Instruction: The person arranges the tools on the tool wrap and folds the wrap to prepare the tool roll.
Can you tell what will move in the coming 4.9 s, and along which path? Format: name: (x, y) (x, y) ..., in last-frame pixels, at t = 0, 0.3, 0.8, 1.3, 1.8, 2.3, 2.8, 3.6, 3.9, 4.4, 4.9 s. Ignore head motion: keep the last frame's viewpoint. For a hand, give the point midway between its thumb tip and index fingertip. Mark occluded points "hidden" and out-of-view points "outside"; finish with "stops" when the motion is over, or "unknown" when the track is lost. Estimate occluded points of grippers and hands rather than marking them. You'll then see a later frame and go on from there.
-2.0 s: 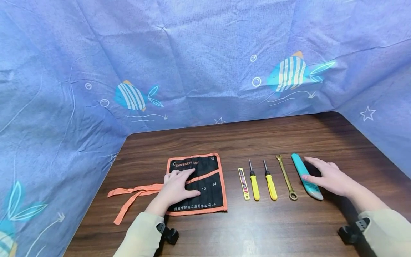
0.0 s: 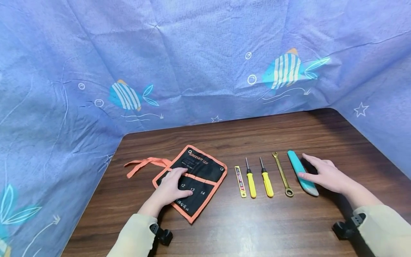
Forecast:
teal utility knife: (302, 174) (302, 174) (302, 174) (302, 174) (302, 174) (302, 174) (302, 173) (301, 170) (303, 169) (301, 162) (281, 160)
left hand: (190, 181) (188, 178) (190, 181) (187, 182) (183, 181) (182, 180) (188, 182) (192, 193) (194, 192) (196, 192) (199, 193)
right hand: (303, 165) (305, 165) (304, 165) (304, 165) (304, 166) (304, 165) (301, 167) (303, 171) (307, 174) (306, 166) (288, 163)

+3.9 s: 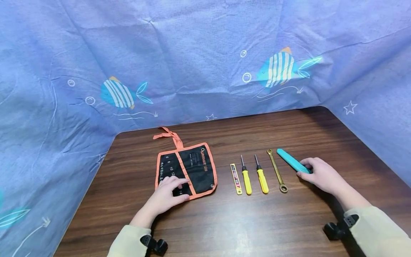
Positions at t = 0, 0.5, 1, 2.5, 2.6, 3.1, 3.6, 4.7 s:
teal utility knife: (297, 166) (294, 158) (276, 157) (228, 175) (226, 177) (217, 184) (213, 187) (206, 187)
right hand: (300, 170) (300, 163) (282, 160) (234, 179) (232, 181) (223, 186) (215, 189) (219, 185)

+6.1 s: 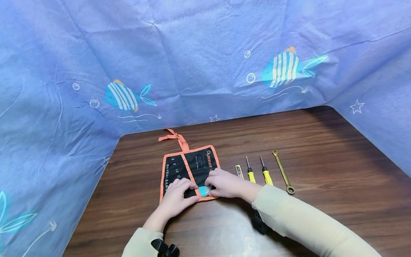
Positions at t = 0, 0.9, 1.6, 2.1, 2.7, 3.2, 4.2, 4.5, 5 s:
right hand: (208, 193) (206, 194) (212, 189) (231, 178) (262, 172) (278, 173) (287, 180) (287, 180) (290, 179)

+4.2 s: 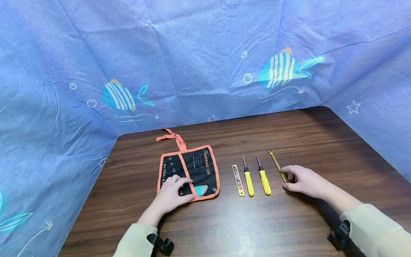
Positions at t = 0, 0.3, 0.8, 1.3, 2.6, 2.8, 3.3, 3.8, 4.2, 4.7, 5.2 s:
gold combination wrench: (279, 169) (279, 169) (281, 169) (277, 171) (281, 166) (277, 165) (258, 164) (235, 168) (219, 174) (208, 180) (202, 180)
right hand: (283, 180) (283, 179) (286, 178) (287, 178) (290, 171) (285, 170) (266, 168) (242, 171) (225, 176) (214, 181) (208, 181)

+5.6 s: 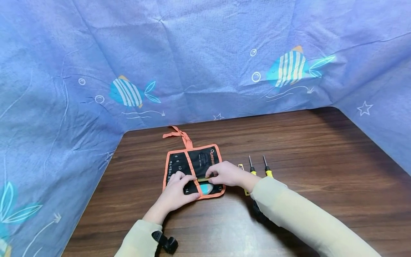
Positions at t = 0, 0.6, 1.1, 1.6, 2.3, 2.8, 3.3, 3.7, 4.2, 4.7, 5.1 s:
right hand: (207, 181) (209, 181) (225, 183) (215, 183) (209, 183) (209, 182) (217, 180) (229, 176) (252, 171) (270, 175) (276, 178)

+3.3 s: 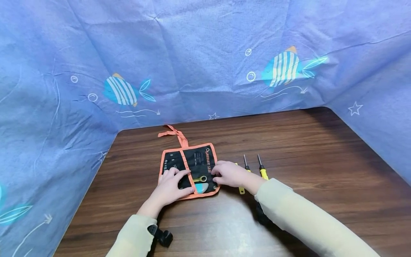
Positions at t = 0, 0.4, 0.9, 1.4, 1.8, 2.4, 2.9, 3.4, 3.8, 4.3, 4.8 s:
yellow-handled screwdriver: (264, 174) (264, 174) (264, 174) (265, 175) (268, 173) (268, 164) (244, 161) (221, 162) (209, 167) (204, 169) (198, 170)
right hand: (212, 179) (224, 175) (247, 170) (264, 174) (270, 176) (274, 172) (251, 165) (226, 164) (215, 168) (209, 170) (202, 173)

